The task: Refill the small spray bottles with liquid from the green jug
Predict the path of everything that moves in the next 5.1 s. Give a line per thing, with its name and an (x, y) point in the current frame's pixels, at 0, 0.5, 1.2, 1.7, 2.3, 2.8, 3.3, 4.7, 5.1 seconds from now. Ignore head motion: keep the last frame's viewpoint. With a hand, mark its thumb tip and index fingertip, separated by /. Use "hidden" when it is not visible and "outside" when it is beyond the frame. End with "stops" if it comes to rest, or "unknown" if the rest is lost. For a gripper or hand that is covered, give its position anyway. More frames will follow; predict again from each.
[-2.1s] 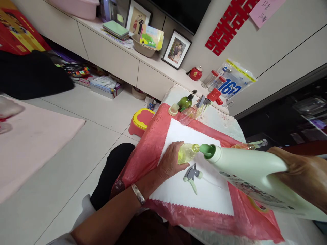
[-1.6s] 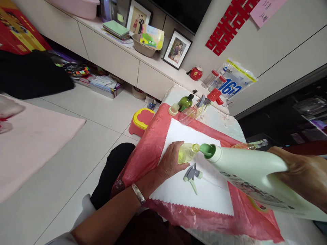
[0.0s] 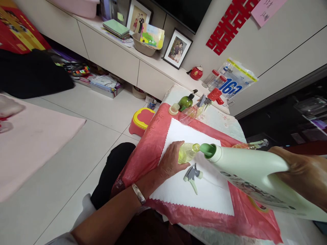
pale green detergent jug: (261, 178) (260, 178) (260, 178) (260, 178) (260, 178) (260, 178) (260, 178) (253, 175) (246, 151)
right hand: (272, 173)/(259, 160) (270, 173)/(259, 161) (271, 173)/(259, 161) (268, 171)/(257, 159) (267, 172)/(256, 159) (269, 173)/(259, 162) (269, 173)/(260, 161) (264, 167)/(253, 155) (257, 152)/(260, 155)

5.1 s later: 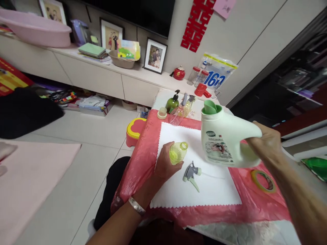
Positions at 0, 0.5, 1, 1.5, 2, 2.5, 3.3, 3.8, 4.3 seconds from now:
pale green detergent jug: (226, 139) (218, 134) (216, 140) stops
grey trigger spray head: (192, 174) (192, 174) (192, 174) (195, 169) (278, 150) (212, 139) (186, 144) (184, 143) (182, 143)
left hand: (180, 161)/(174, 143) (180, 161)/(172, 142) (181, 160)/(173, 142) (181, 162)/(173, 143) (181, 161)/(173, 142) (181, 162)/(174, 143) (181, 161)/(172, 143) (172, 153)/(173, 143) unknown
right hand: (244, 136)/(248, 138) (224, 136)/(226, 140) (214, 169)/(212, 163) (202, 170)/(200, 163) (250, 144)/(248, 134) (201, 141)/(199, 132) (188, 148)/(181, 138) (183, 147)/(181, 139) (182, 148)/(181, 139)

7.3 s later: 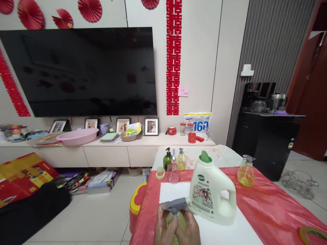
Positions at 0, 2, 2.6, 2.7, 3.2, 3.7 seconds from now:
small yellow spray bottle: (176, 228) hidden (177, 235) stops

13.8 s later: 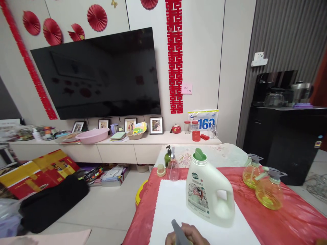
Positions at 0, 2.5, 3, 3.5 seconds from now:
small yellow spray bottle: hidden (172, 223) (169, 213) (170, 213)

